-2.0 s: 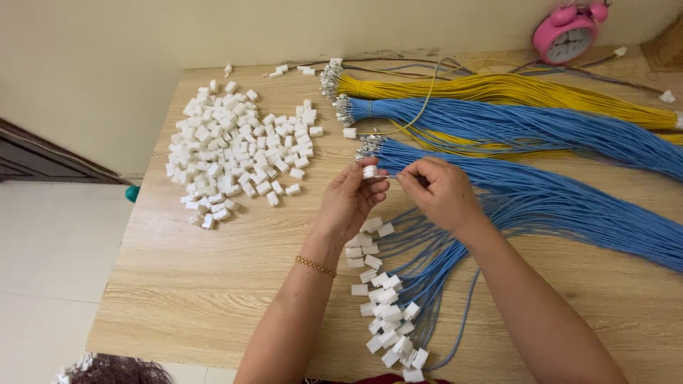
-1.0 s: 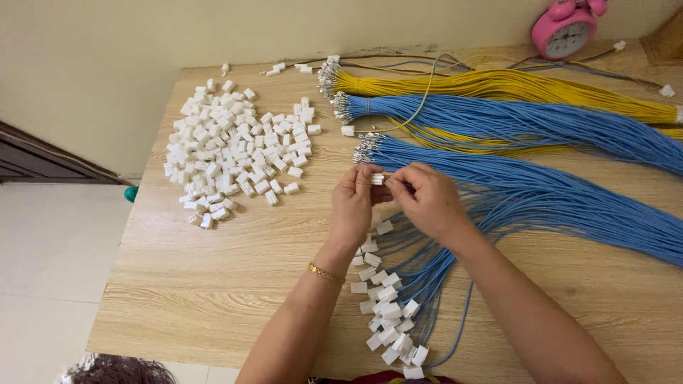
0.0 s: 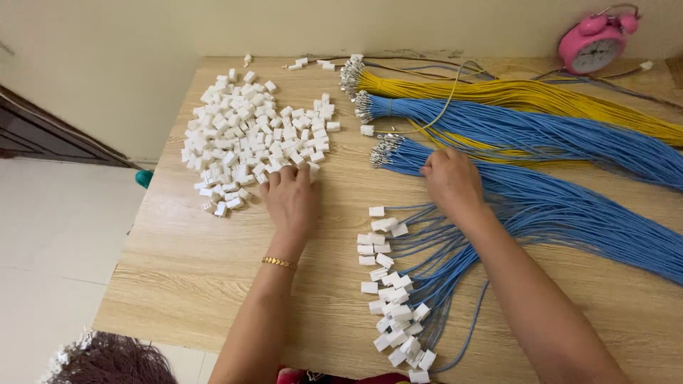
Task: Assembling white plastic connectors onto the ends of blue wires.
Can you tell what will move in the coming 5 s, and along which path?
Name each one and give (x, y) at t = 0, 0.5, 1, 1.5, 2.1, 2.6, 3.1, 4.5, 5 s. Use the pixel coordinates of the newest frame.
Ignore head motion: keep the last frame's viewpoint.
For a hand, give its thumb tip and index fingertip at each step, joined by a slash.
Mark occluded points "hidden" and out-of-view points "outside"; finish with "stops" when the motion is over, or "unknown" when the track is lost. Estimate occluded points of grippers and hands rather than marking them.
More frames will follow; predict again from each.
white plastic connector: hidden hidden (373, 174) (380, 177) (387, 176) (393, 180) (397, 183) (378, 217) (378, 217)
blue wire with metal terminal: hidden (415, 171) (416, 162) (420, 170) (418, 174) (415, 181) (411, 186) (400, 211) (400, 211)
blue wire with metal terminal: hidden hidden hidden hidden hidden hidden hidden (413, 159) (406, 178)
left hand: (314, 183)/(305, 167) (328, 172)/(323, 163) (367, 176)/(374, 162) (383, 181)/(383, 161) (387, 183)/(386, 165) (386, 185)/(391, 169) (392, 186)/(397, 173) (324, 177)/(315, 167) (361, 182)/(349, 158)
right hand: (423, 169)/(431, 168) (421, 174)/(424, 173) (422, 162)/(424, 162) (429, 174)/(432, 170) (425, 177)/(430, 175) (420, 186)/(425, 181) (414, 192)/(419, 187) (416, 159)/(421, 156) (414, 179)/(415, 173)

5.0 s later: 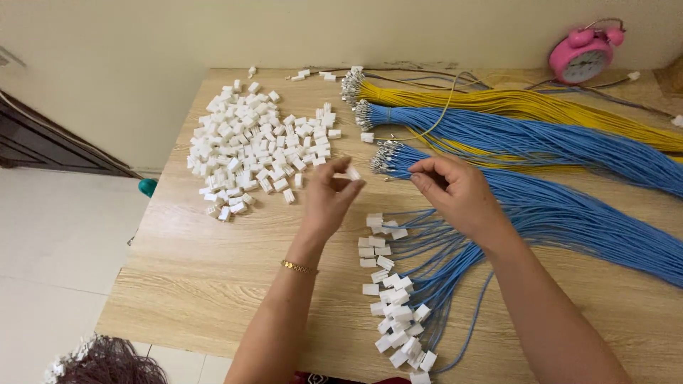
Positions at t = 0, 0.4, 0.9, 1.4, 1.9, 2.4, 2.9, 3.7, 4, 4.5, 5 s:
white plastic connector: (353, 173) (376, 173) (378, 173) (381, 174) (385, 179) (386, 198) (380, 217) (374, 220) (374, 220) hidden hidden
white plastic connector: (289, 196) (289, 196) (289, 196) (289, 196) (289, 196) (289, 196) (289, 196) (288, 194) (330, 186) (383, 176) (389, 176)
blue wire with metal terminal: (404, 178) (404, 179) (405, 178) (407, 180) (407, 182) (404, 200) (402, 214) (395, 215) (395, 215) hidden hidden
blue wire with metal terminal: hidden hidden hidden hidden hidden hidden (417, 173) (440, 160) (418, 182) (411, 189) (413, 187)
left hand: (360, 183)/(349, 161) (375, 179)/(376, 160) (371, 176)/(377, 163) (374, 180)/(378, 164) (383, 185)/(386, 170) (385, 203)/(386, 193) (374, 223)/(377, 213) (294, 199)/(283, 194) (335, 197)/(331, 177) (381, 180)/(383, 165) (379, 174)/(389, 173)
right hand: (413, 179)/(413, 174) (412, 185)/(414, 182) (415, 182)/(418, 180) (414, 185)/(422, 186) (413, 186)/(423, 188) (406, 203)/(411, 203) (422, 176)/(424, 173) (448, 163)/(450, 158) (426, 189)/(428, 184) (416, 193)/(419, 189) (419, 193)/(425, 192)

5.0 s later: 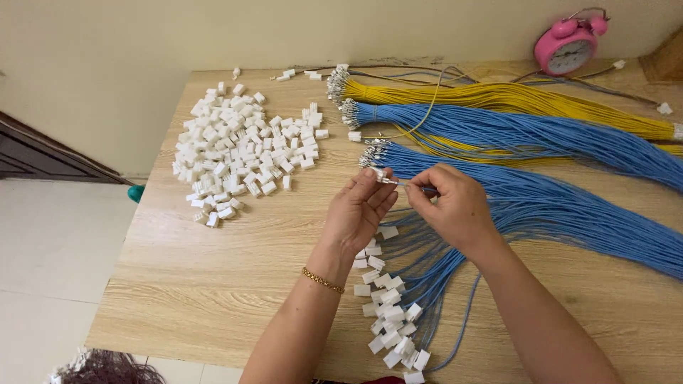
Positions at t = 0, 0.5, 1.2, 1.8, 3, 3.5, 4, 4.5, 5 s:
white plastic connector: (378, 174) (379, 175) (383, 181) (379, 193) (356, 226) (366, 226) stops
white plastic connector: hidden hidden hidden hidden hidden hidden hidden (310, 184) (375, 162)
blue wire with metal terminal: (401, 183) (402, 183) (399, 187) (396, 198) (381, 220) hidden hidden hidden hidden
blue wire with metal terminal: hidden hidden hidden hidden hidden (423, 167) (425, 181) (408, 182) (403, 163)
left hand: (368, 172)/(378, 170) (368, 172)/(376, 171) (380, 180)/(382, 178) (376, 191)/(378, 188) (367, 227)/(363, 217) (290, 193)/(277, 180) (295, 188)/(284, 186) (318, 181)/(310, 174) (368, 168)/(371, 156)
right hand: (408, 190)/(414, 188) (407, 189)/(414, 187) (404, 192)/(412, 188) (400, 204)/(404, 199) (415, 181)/(425, 178) (427, 169)/(432, 166) (429, 177)/(432, 177) (421, 184)/(419, 182) (410, 167)/(411, 169)

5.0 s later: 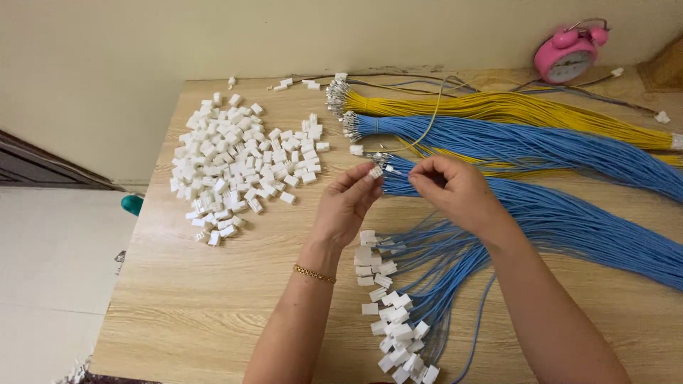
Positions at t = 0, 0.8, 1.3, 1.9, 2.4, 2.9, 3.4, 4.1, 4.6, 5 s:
white plastic connector: (375, 172) (374, 176) (375, 179) (382, 187) (362, 228) (355, 221) (355, 221) hidden hidden hidden
white plastic connector: (287, 197) (287, 197) (287, 197) (287, 197) (287, 197) (287, 197) (285, 194) (371, 174) (369, 178) (374, 180)
blue wire with metal terminal: (403, 174) (400, 179) (399, 179) (397, 190) (387, 230) (377, 225) (377, 225) hidden hidden hidden
blue wire with metal terminal: hidden hidden hidden hidden hidden (414, 181) (412, 174) (398, 186) (399, 183) (397, 189)
left hand: (369, 179)/(371, 166) (368, 181)/(370, 163) (367, 182)/(372, 169) (376, 191)/(380, 179) (358, 235)/(364, 226) (300, 198)/(293, 185) (289, 198)/(284, 187) (362, 175)/(367, 165) (358, 174)/(367, 162) (362, 176)/(365, 170)
right hand: (412, 179)/(412, 180) (409, 180)/(414, 183) (409, 183)/(413, 186) (401, 192)/(407, 193) (427, 181)/(429, 177) (418, 178)/(425, 174) (420, 178)/(420, 176) (406, 193)/(408, 190) (407, 190)/(410, 186) (403, 196)/(409, 190)

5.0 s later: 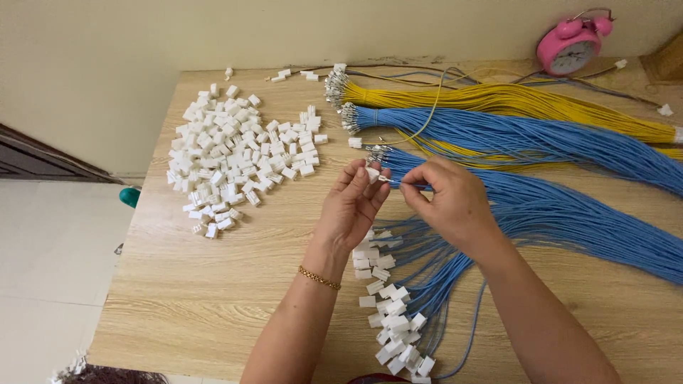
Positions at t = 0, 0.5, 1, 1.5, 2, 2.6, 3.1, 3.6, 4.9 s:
white plastic connector: (372, 174) (375, 174) (382, 177) (380, 189) (350, 216) (350, 216) (350, 216) hidden hidden
white plastic connector: hidden hidden hidden hidden hidden hidden (357, 175) (383, 176) (388, 181)
blue wire with metal terminal: (396, 182) (399, 182) (398, 185) (394, 192) (373, 217) (373, 217) (373, 217) hidden hidden
blue wire with metal terminal: hidden hidden hidden hidden hidden (393, 184) (406, 160) (412, 181) (409, 186)
left hand: (361, 169)/(363, 163) (368, 173)/(370, 160) (378, 180)/(380, 167) (377, 189)/(378, 181) (318, 179)/(312, 166) (299, 178)/(301, 165) (358, 184)/(353, 174) (380, 180)/(382, 160) (386, 184)/(388, 170)
right hand: (402, 190)/(408, 184) (406, 190)/(414, 187) (402, 191)/(410, 188) (395, 196)/(399, 191) (401, 193)/(401, 187) (399, 187)/(400, 185) (415, 167)/(418, 161) (420, 181)/(425, 184) (416, 189)/(424, 190)

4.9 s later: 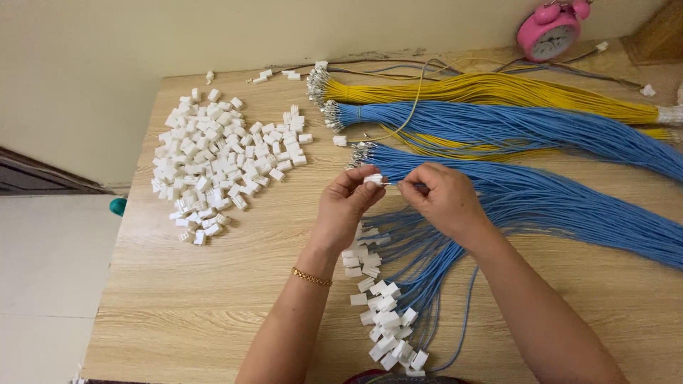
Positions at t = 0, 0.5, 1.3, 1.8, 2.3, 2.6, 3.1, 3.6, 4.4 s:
white plastic connector: (374, 180) (378, 187) (378, 201) (376, 232) hidden hidden hidden hidden hidden
blue wire with metal terminal: (394, 183) (393, 189) (392, 204) (396, 227) hidden hidden hidden hidden hidden
blue wire with metal terminal: hidden hidden hidden hidden hidden hidden (383, 171) (391, 133) (361, 190)
left hand: (371, 183)/(373, 169) (380, 190)/(382, 179) (377, 203)/(380, 192) (376, 238)/(382, 226) (387, 265)/(390, 253) (383, 248)/(383, 235) (350, 204)/(349, 191) (341, 199)/(338, 185) (278, 192)/(267, 180)
right hand: (401, 187)/(410, 187) (396, 192)/(402, 193) (393, 210)/(398, 208) (393, 184)/(393, 175) (397, 185)/(400, 177) (399, 181)/(405, 181) (388, 181)/(388, 170) (400, 136)/(403, 132) (363, 190)/(371, 186)

